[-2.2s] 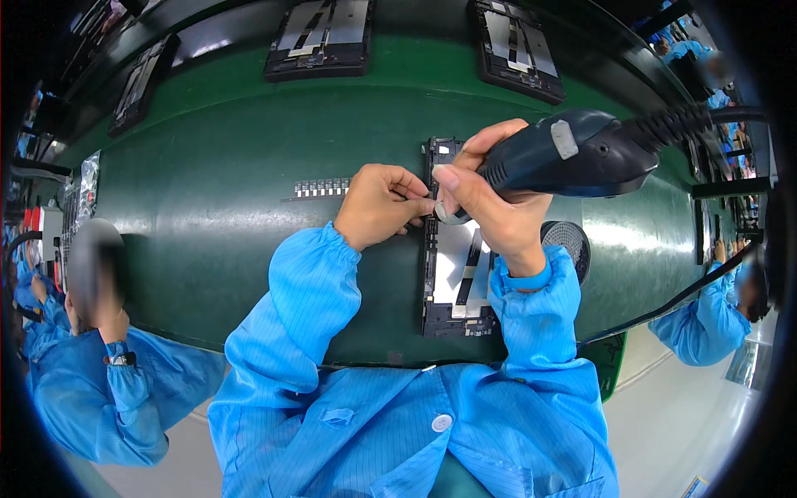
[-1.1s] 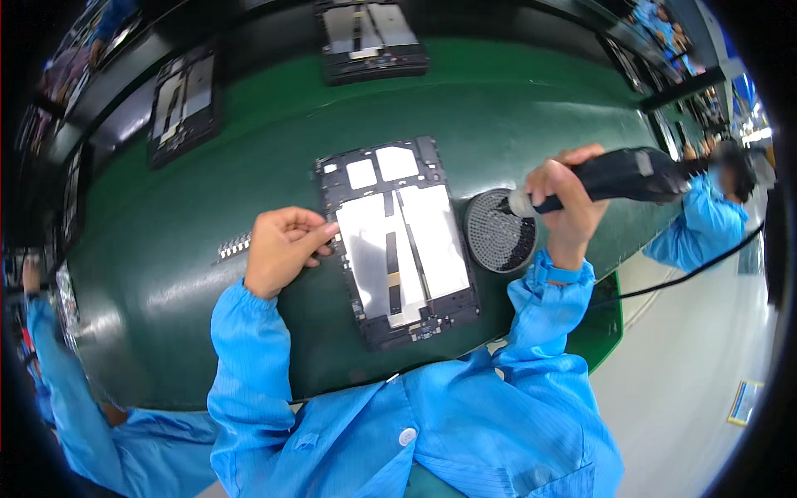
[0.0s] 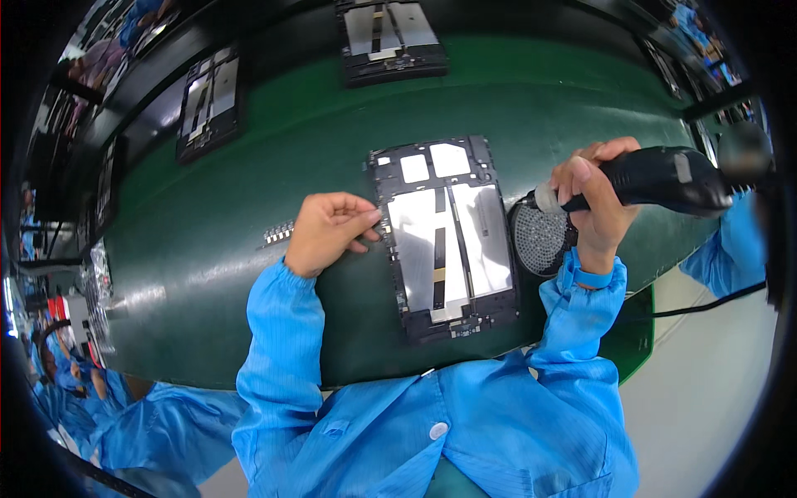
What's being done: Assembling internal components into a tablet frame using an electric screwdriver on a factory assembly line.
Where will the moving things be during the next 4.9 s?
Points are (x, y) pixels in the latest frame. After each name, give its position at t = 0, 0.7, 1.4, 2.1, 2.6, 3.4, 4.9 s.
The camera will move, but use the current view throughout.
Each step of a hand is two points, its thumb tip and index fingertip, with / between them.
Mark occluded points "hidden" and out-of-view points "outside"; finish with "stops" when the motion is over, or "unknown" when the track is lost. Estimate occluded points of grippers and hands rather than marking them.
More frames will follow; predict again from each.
black electric screwdriver: (635, 181) (457, 117) (451, 123) (448, 127) (437, 128) (437, 138) (518, 217)
black tablet frame with silver panel: (389, 37) (389, 37) (389, 37) (389, 37) (389, 37) (389, 37) (285, 44)
left hand: (374, 214)/(373, 213) (388, 206)/(383, 208) (390, 205)/(385, 207) (388, 204)/(385, 207) (384, 201)/(386, 202) (378, 206)/(379, 205) (241, 96)/(245, 65)
right hand: (572, 163)/(600, 148) (354, 174)/(376, 142) (350, 177)/(375, 144) (347, 185)/(359, 155) (340, 190)/(347, 163) (341, 200)/(365, 153) (523, 265)/(515, 220)

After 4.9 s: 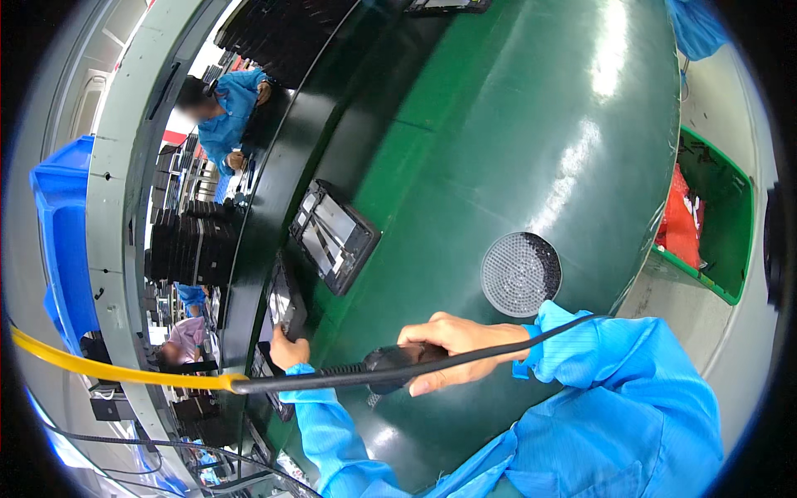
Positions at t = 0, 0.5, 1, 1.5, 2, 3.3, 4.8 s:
black electric screwdriver: (401, 367) (402, 326) (435, 284) (436, 288) (436, 293) (479, 241) (462, 242)
black tablet frame with silver panel: (286, 299) (324, 369) (419, 360) (427, 359) stops
strip of small metal brackets: (375, 397) (375, 397) (375, 397) (385, 386) (401, 389) (386, 388) (384, 394)
left hand: (296, 340)/(281, 323) (306, 416)/(293, 407) (436, 419)/(420, 409) (381, 402)/(373, 399) (391, 402)/(384, 402) (384, 408)/(379, 412) (405, 390)/(399, 387)
right hand: (414, 396)/(411, 362) (407, 356)/(410, 335) (428, 322)/(420, 296) (430, 325)/(417, 295) (434, 331)/(415, 295) (432, 297)/(441, 266) (433, 284)/(434, 254)

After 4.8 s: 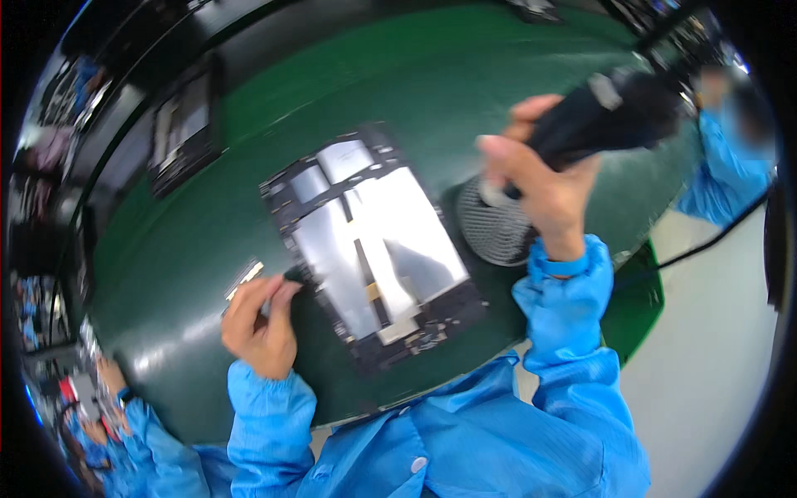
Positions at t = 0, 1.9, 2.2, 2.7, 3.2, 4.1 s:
black electric screwdriver: (585, 124) (319, 122) (305, 137) (334, 144) (633, 146) (608, 133)
left hand: (287, 288)/(282, 279) (335, 233)/(326, 235) (328, 235)/(320, 237) (330, 237)/(322, 237) (312, 239)/(299, 243) (303, 234)/(299, 237)
right hand: (489, 143)/(519, 113) (252, 231)/(250, 167) (245, 240)/(241, 184) (263, 229)/(252, 187) (542, 146)/(574, 125) (509, 142)/(541, 116)

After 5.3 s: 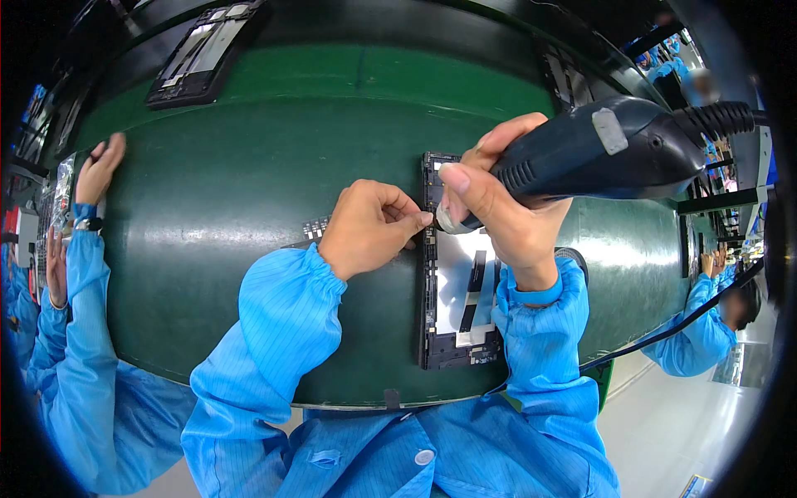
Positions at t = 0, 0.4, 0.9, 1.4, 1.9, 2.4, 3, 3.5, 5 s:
black electric screwdriver: (585, 152) (574, 155) (586, 167) (581, 174) (579, 148) (631, 262) (532, 257) (556, 265) (581, 206)
black tablet frame with silver panel: (463, 261) (463, 261) (463, 261) (463, 261) (463, 261) (457, 208) (334, 30) (265, 33) (265, 33)
black tablet frame with silver panel: (565, 80) (565, 80) (565, 80) (565, 80) (565, 80) (565, 80) (565, 80) (565, 80) (486, 236)
left hand: (425, 219)/(415, 225) (422, 222)/(412, 228) (423, 219)/(415, 227) (417, 220)/(413, 227) (419, 217)/(411, 226) (433, 307)/(451, 281) (305, 79)/(314, 51) (401, 102)/(394, 66) (391, 320)/(420, 294)
right hand: (447, 171)/(488, 144) (432, 180)/(473, 149) (427, 192)/(469, 159) (419, 198)/(452, 166) (442, 184)/(480, 145) (653, 305)/(585, 223) (549, 277)/(500, 263) (545, 306)/(556, 246) (555, 246)/(584, 217)

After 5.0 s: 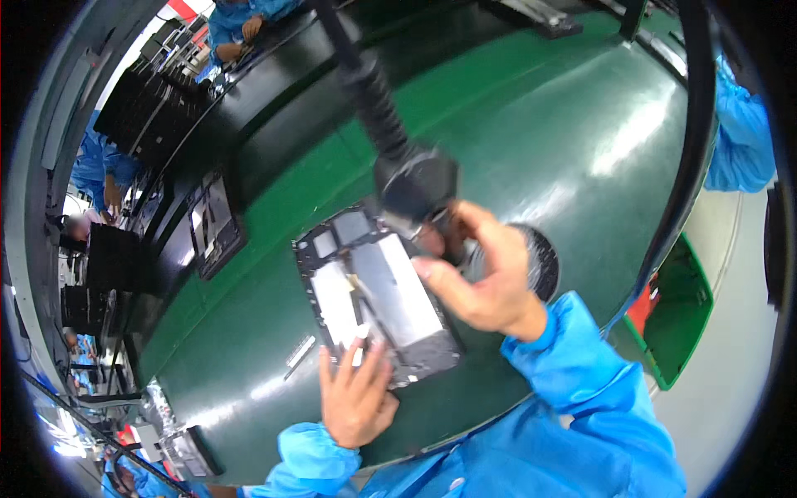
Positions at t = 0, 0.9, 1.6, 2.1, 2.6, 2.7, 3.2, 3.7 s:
black electric screwdriver: (420, 199) (486, 157) (518, 197) (514, 220) (510, 228) (502, 231) (497, 148) (556, 168)
black tablet frame with silver panel: (376, 296) (406, 324) (406, 324) (406, 324) (406, 324) (406, 324) (401, 322) (407, 320)
strip of small metal brackets: (300, 354) (300, 354) (321, 360) (337, 372) (313, 359) (311, 358) (297, 369) (297, 369)
left hand: (384, 391)/(387, 362) (345, 381)/(332, 367) (303, 374)/(296, 363) (324, 383)/(314, 377) (303, 368)/(296, 367) (302, 368)/(295, 367) (382, 368)/(371, 370) (414, 349)/(405, 351)
right hand: (422, 265)/(440, 201) (454, 229)/(473, 173) (465, 254)/(467, 190) (453, 280)/(465, 204) (451, 288)/(456, 211) (449, 291)/(452, 214) (429, 234)/(437, 156) (468, 212)/(492, 175)

